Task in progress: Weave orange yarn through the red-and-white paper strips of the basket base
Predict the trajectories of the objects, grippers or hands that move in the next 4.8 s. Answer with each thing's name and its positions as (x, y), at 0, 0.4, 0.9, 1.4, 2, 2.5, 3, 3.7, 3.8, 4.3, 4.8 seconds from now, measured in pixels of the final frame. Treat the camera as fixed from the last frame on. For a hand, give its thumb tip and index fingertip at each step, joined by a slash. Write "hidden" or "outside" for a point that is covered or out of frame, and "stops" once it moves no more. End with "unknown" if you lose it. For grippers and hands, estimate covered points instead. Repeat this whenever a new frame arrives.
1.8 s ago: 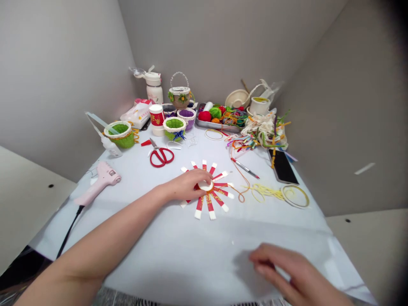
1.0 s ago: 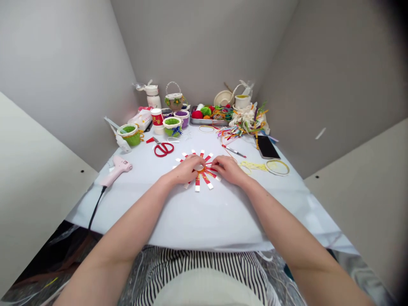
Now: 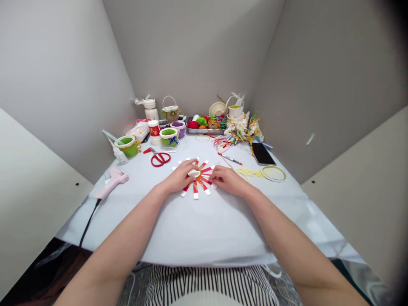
orange yarn strand: (224, 162) (225, 166) (224, 172) (221, 163) (218, 158) (220, 158) (225, 165) (228, 172) (228, 172) (226, 165) (221, 158)
right hand: (213, 179)/(208, 182) (217, 187)/(212, 191) (217, 194)/(214, 201) (217, 181)/(217, 184) (209, 170)/(212, 173) (213, 173)/(210, 174) (217, 189)/(216, 193) (221, 196)/(215, 200) (221, 197)/(217, 203) (221, 184)/(218, 189) (212, 171)/(213, 173)

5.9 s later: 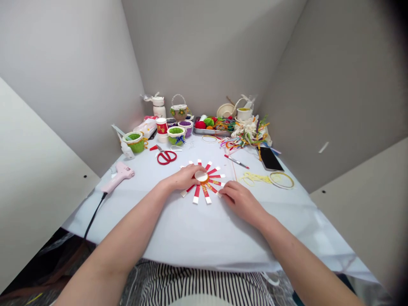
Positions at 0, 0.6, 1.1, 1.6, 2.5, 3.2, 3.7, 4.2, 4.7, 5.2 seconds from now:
orange yarn strand: (235, 173) (235, 167) (229, 156) (224, 146) (216, 159) (220, 163) (225, 163) (236, 176) (238, 162) (238, 164)
right hand: (225, 193)/(219, 196) (226, 186)/(224, 188) (223, 170)/(221, 170) (231, 97)/(228, 110) (215, 178)/(213, 178) (213, 181)/(211, 180) (219, 185)/(214, 188) (222, 201)/(219, 208) (215, 173)/(217, 176) (215, 173)/(216, 176)

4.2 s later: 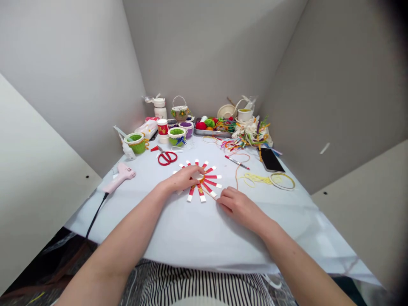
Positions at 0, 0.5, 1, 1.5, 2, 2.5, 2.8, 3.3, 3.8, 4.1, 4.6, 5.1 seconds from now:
orange yarn strand: (237, 177) (239, 163) (238, 165) (238, 168) (241, 176) (241, 172) (242, 171) (243, 169) (243, 179) (244, 174) stops
right hand: (222, 202)/(219, 209) (216, 173)/(217, 177) (215, 173)/(217, 176) (220, 182)/(216, 185) (227, 198)/(224, 203) (215, 172)/(216, 176) (216, 174)/(217, 177) (220, 175)/(216, 176) (226, 199)/(220, 203) (229, 191)/(224, 196) (213, 172)/(213, 174) (214, 173)/(213, 175)

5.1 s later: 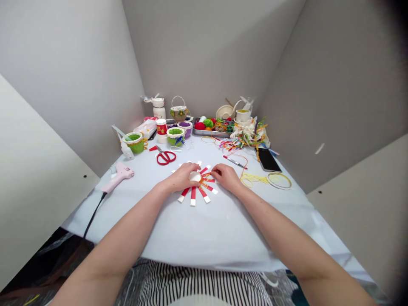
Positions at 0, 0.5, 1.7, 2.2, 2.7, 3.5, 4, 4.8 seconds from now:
orange yarn strand: (242, 173) (242, 170) (242, 173) (243, 173) (241, 178) (240, 172) (240, 173) (228, 177)
left hand: (200, 185)/(202, 171) (192, 184)/(201, 175) (193, 185)/(202, 176) (196, 184)/(202, 172) (192, 184)/(201, 175) (191, 185)/(200, 176) (201, 181)/(200, 171) (192, 186)/(199, 176)
right hand: (212, 173)/(212, 175) (219, 180)/(214, 180) (212, 175)/(213, 178) (214, 177)/(213, 178) (222, 198)/(216, 201) (212, 173)/(212, 176) (212, 174)/(212, 176) (221, 203)/(216, 208)

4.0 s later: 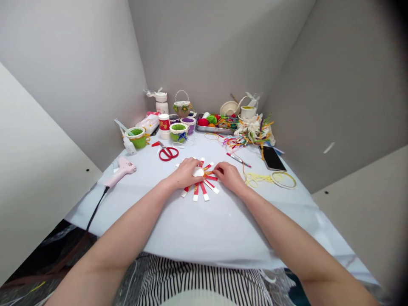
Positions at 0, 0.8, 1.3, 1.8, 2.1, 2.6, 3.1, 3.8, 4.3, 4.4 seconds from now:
orange yarn strand: (244, 171) (232, 174) (228, 158) (228, 160) (228, 160) (233, 168) (231, 163) (231, 160) (231, 164) (233, 166)
left hand: (204, 178)/(203, 168) (194, 182)/(202, 173) (193, 182)/(201, 174) (201, 181)/(201, 168) (200, 180)/(201, 168) (193, 181)/(201, 172) (193, 182)/(200, 173) (201, 180)/(201, 169) (194, 180)/(202, 171) (193, 180)/(202, 171)
right hand: (215, 171)/(214, 173) (224, 201)/(218, 206) (214, 172)/(216, 175) (213, 173)/(214, 176) (215, 173)/(214, 175) (224, 190)/(218, 193) (219, 183)/(218, 186) (213, 172)/(213, 174) (222, 182)/(218, 185) (223, 186)/(218, 189)

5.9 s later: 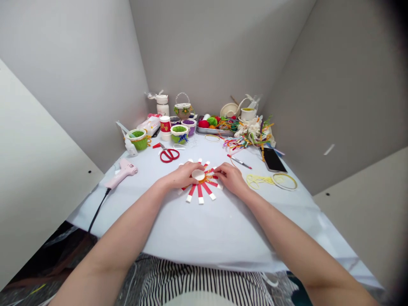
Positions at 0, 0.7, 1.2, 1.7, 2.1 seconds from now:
orange yarn strand: (231, 162) (233, 172) (232, 160) (239, 168) (234, 162)
right hand: (216, 173)/(214, 174) (225, 198)/(220, 203) (217, 173)/(218, 177) (215, 171)/(215, 173) (222, 175)/(217, 177)

